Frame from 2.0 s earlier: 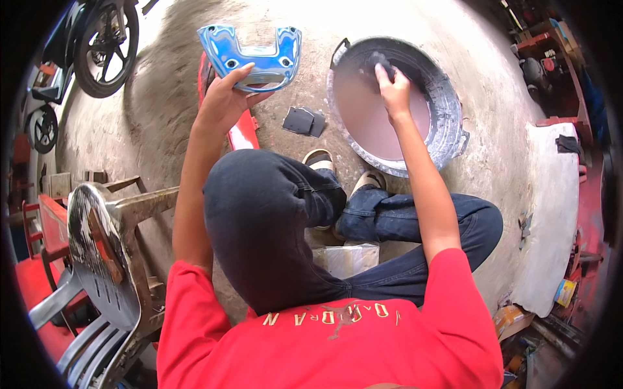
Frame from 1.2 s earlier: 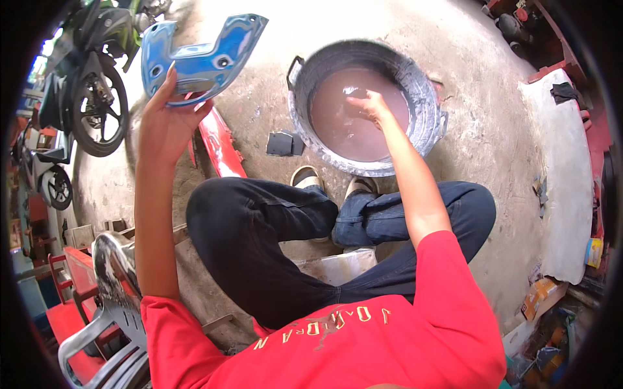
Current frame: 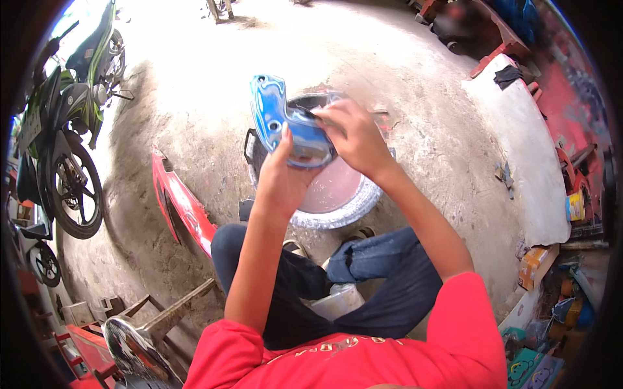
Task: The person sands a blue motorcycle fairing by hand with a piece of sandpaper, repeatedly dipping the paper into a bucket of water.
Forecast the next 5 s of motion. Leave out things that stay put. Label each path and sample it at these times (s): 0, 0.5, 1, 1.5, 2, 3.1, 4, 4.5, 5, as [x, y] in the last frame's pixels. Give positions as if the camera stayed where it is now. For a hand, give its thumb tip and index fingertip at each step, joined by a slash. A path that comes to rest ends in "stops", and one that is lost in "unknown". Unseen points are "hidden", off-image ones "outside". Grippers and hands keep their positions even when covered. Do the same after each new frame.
blue motorcycle fairing: [303, 136] [306, 156] [298, 169] [285, 173] [293, 182] [305, 182] [290, 178] [304, 186] [305, 189]
small dark piece of sandpaper: [313, 117] [325, 149] [327, 141] [298, 173] [310, 175] [348, 143] [308, 181] [323, 173] [323, 168]
left hand: [285, 129]/[305, 121] [289, 153]/[311, 144] [269, 164]/[293, 157] [255, 170]/[275, 159] [271, 178]/[285, 167] [279, 179]/[294, 169] [273, 181]/[287, 169] [281, 179]/[293, 172] [292, 184]/[287, 168]
right hand: [324, 127]/[316, 114] [338, 161]/[326, 146] [347, 153]/[335, 138] [326, 179]/[309, 166] [335, 186]/[318, 169] [356, 151]/[347, 138] [334, 187]/[318, 172] [336, 185]/[325, 169] [333, 183]/[323, 167]

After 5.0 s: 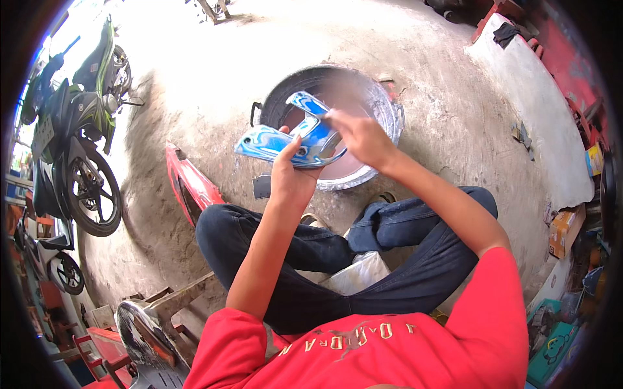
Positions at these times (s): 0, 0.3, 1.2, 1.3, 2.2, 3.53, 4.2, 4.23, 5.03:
blue motorcycle fairing: [310, 141] [310, 139] [311, 144] [302, 136] [300, 139] [325, 145] stops
small dark piece of sandpaper: [326, 119] [323, 120] [319, 127] [300, 152] [305, 130] [334, 84] [302, 124] [317, 110] [310, 114]
left hand: [294, 134]/[290, 123] [275, 132]/[291, 127] [276, 129]/[297, 115] [270, 129]/[288, 114] [279, 128]/[297, 119] [295, 129]/[315, 128] [300, 133]/[312, 138] [302, 132]/[314, 138] [309, 133]/[319, 141]
right hand: [338, 133]/[326, 119] [332, 140]/[320, 127] [329, 146]/[314, 132] [326, 150]/[310, 138] [324, 147]/[312, 130] [343, 109]/[331, 91] [324, 137]/[313, 118] [333, 124]/[323, 107] [332, 126]/[323, 105]

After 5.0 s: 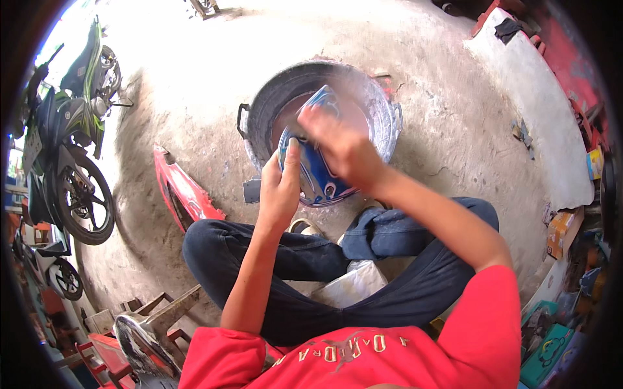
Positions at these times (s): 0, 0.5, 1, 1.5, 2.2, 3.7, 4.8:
blue motorcycle fairing: [312, 159] [309, 165] [310, 160] [276, 146] [254, 146] [280, 148] [279, 146]
small dark piece of sandpaper: [296, 122] [284, 131] [301, 124] [364, 131] [318, 156] [311, 127] [284, 135]
left hand: [295, 145]/[307, 152] [295, 145]/[309, 155] [286, 144]/[300, 150] [246, 136]/[261, 130] [221, 148]/[232, 136] [256, 150]/[267, 138] [270, 150]/[280, 137]
right hand: [321, 135]/[310, 111] [317, 137]/[305, 118] [327, 132]/[312, 112] [364, 108]/[364, 120] [316, 158]/[318, 159] [319, 138]/[307, 126] [298, 144]/[292, 127]

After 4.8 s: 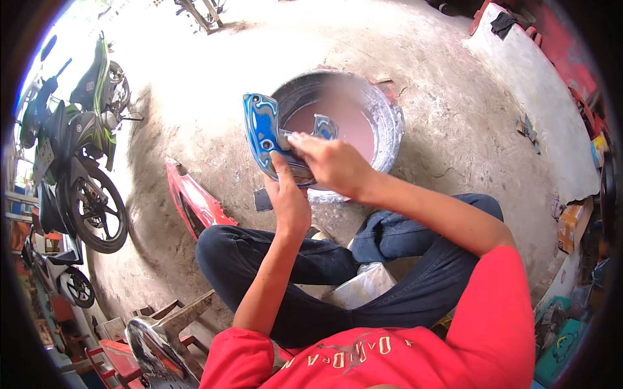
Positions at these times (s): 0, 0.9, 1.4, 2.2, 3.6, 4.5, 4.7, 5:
blue motorcycle fairing: [285, 152] [284, 148] [275, 150] [270, 144] [279, 113] [307, 140] [313, 144] [319, 144]
small dark piece of sandpaper: [289, 142] [307, 121] [294, 148] [308, 123] [269, 87] [281, 108] [287, 113] [295, 111]
left hand: [276, 156]/[285, 143] [255, 153]/[268, 141] [249, 155]/[260, 142] [241, 152]/[250, 140] [259, 118]/[274, 106] [271, 121]/[293, 118] [276, 128]/[297, 125] [283, 129]/[304, 127]
right hand: [303, 149]/[296, 134] [324, 144]/[305, 124] [313, 155]/[299, 138] [321, 130]/[313, 114] [287, 96]/[269, 81] [306, 112]/[292, 96] [310, 120]/[296, 102] [321, 122]/[303, 103]

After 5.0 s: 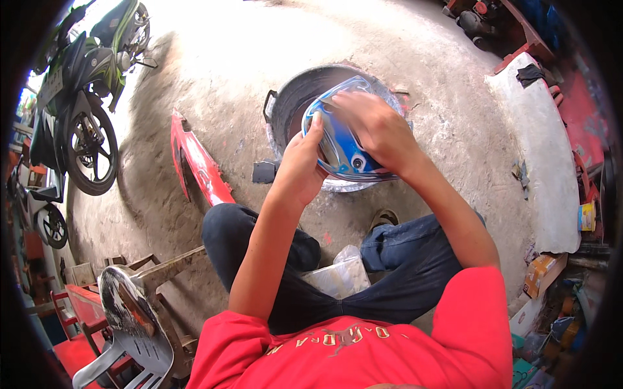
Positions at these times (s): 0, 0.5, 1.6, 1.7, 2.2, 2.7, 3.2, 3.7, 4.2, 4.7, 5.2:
blue motorcycle fairing: [343, 137] [337, 140] [350, 137] [357, 132] [351, 129] [340, 130] [336, 135] [343, 134] [347, 131] [345, 128] [340, 131]
small dark piece of sandpaper: [330, 103] [320, 111] [331, 106] [362, 82] [347, 84] [321, 98] [312, 102] [326, 95] [349, 75] [345, 78] [316, 97]
left hand: [315, 116]/[332, 118] [315, 119]/[328, 116] [335, 114]/[344, 112] [336, 113]/[345, 112] [330, 114]/[339, 109] [318, 113]/[327, 110] [321, 115]/[329, 109] [322, 114]/[331, 109] [323, 113]/[332, 109] [319, 112]/[328, 108] [315, 113]/[325, 108]
right hand: [350, 119]/[339, 98] [350, 118]/[335, 100] [360, 113]/[347, 98] [369, 103]/[357, 90] [365, 102]/[351, 87] [355, 108]/[338, 90] [346, 113]/[330, 92] [355, 102]/[341, 84] [357, 95]/[345, 82] [356, 98]/[341, 84] [347, 101]/[334, 82]

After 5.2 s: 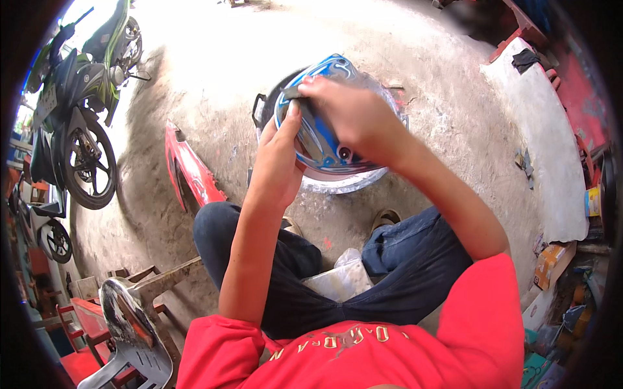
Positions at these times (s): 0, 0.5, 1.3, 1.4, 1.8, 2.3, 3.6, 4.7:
blue motorcycle fairing: [323, 126] [326, 130] [332, 129] [327, 133] [340, 134] [335, 133] [262, 109] [263, 112]
small dark piece of sandpaper: [295, 92] [300, 90] [322, 74] [295, 91] [334, 64] [335, 65] [294, 101] [268, 135]
left hand: [294, 109]/[305, 104] [299, 110]/[310, 106] [303, 108]/[315, 102] [304, 107]/[314, 102] [318, 112]/[327, 110] [311, 110]/[321, 109] [226, 115]/[238, 103] [233, 119]/[240, 107]
right hand: [328, 93]/[313, 75] [334, 92]/[322, 78] [344, 92]/[329, 77] [334, 96]/[317, 82] [343, 86]/[337, 73] [338, 86]/[325, 68] [323, 122]/[298, 103] [308, 136]/[283, 122]

